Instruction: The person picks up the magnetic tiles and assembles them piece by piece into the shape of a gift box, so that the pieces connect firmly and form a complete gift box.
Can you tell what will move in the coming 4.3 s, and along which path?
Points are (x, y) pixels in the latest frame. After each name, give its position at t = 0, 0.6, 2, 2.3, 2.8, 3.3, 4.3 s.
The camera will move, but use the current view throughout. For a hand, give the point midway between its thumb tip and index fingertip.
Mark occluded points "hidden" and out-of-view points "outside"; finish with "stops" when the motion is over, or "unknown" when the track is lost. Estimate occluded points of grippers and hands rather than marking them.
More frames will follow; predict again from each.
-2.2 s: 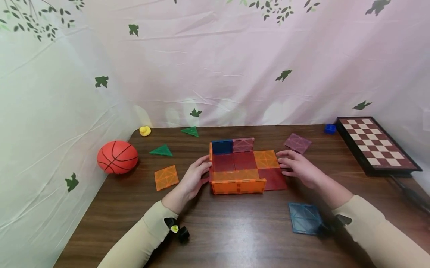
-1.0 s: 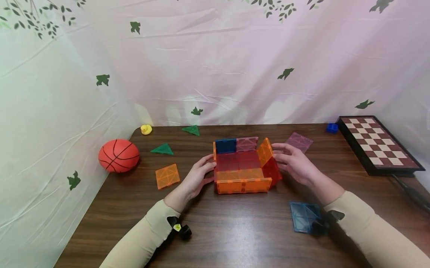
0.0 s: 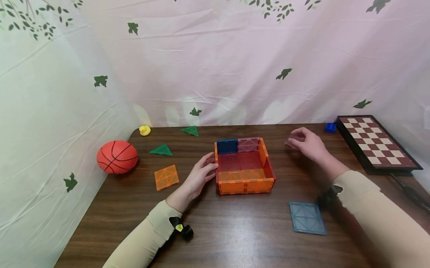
purple square tile: (294, 142) (295, 140) (227, 149) stops
blue square tile: (307, 218) (307, 218) (307, 218) (307, 218) (307, 218) (307, 218) (308, 178)
right hand: (294, 137) (300, 143) (229, 152) (229, 152) (246, 144) (294, 195) (307, 185)

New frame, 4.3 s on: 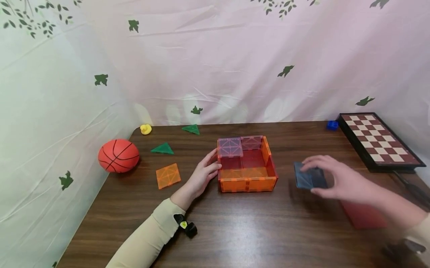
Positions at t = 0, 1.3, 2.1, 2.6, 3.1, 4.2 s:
blue square tile: (310, 176) (254, 146) stops
red square tile: (363, 214) (363, 214) (363, 214) (363, 214) (367, 213) (280, 161)
left hand: (222, 156) (222, 157) (223, 157) (223, 157) (223, 157) (224, 144)
right hand: (309, 183) (255, 151) (292, 149) (355, 185) (363, 210) (275, 165)

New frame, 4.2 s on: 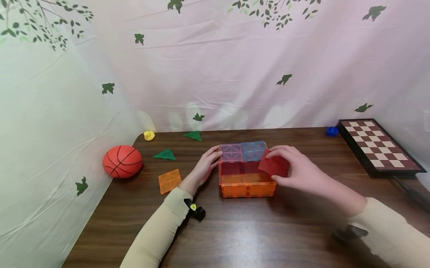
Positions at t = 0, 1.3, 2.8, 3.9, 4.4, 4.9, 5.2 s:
red square tile: (274, 165) (233, 170) stops
orange square tile: (170, 181) (170, 181) (207, 162) (263, 172) stops
left hand: (225, 149) (218, 151) (216, 166) (274, 176) (243, 143) (224, 147) (222, 150)
right hand: (274, 169) (252, 150) (266, 144) (266, 145) (267, 144) (277, 170) (276, 175)

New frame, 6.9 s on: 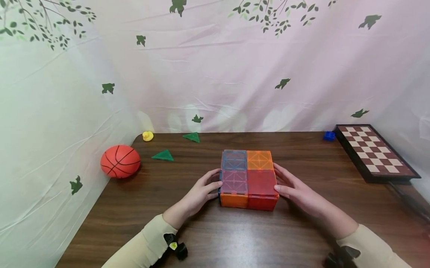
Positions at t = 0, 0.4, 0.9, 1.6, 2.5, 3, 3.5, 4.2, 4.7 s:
green triangle tile: (164, 156) (164, 156) (166, 155) (173, 158) (222, 155) (239, 165) (244, 167) stops
green triangle tile: (193, 138) (193, 138) (193, 138) (193, 138) (193, 138) (193, 138) (193, 138) (195, 138) (199, 152)
left hand: (224, 176) (215, 171) (168, 151) (173, 158) (217, 155) (236, 166) (231, 156) (200, 145) (202, 154)
right hand: (278, 176) (277, 171) (272, 155) stops

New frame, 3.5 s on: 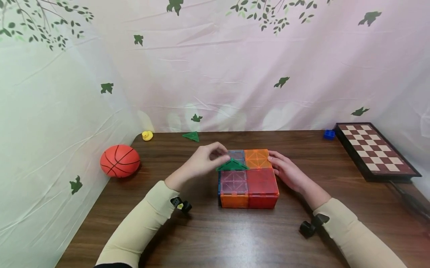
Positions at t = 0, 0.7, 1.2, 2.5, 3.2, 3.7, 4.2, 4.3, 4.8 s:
green triangle tile: (192, 136) (194, 137) (198, 152) (199, 151) (243, 147) (258, 158) (261, 163) stops
left hand: (229, 155) (199, 144) (202, 153) (200, 147) (243, 144) (258, 157) (261, 161) stops

